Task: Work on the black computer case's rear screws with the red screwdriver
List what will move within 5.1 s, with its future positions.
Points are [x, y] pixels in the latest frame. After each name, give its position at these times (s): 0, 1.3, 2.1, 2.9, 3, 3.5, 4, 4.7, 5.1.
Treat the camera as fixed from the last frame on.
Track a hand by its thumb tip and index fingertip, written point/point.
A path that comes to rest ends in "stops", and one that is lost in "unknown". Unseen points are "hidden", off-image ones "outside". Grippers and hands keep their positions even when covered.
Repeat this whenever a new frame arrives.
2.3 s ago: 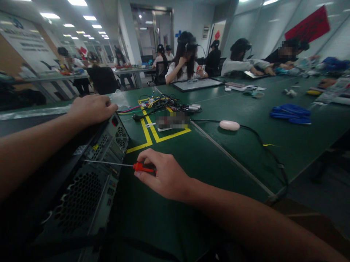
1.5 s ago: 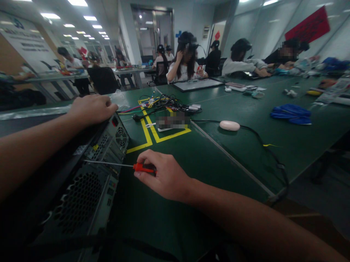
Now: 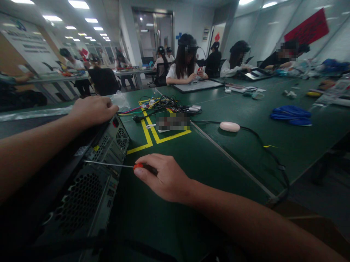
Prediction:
right hand: [132, 173]/[135, 170] [135, 176]/[139, 169] [135, 176]/[139, 170] [132, 180]/[136, 167] [134, 179]/[138, 168] [136, 176]/[139, 169] [135, 175]/[139, 169] [133, 176]/[138, 169] [132, 175]/[136, 169]

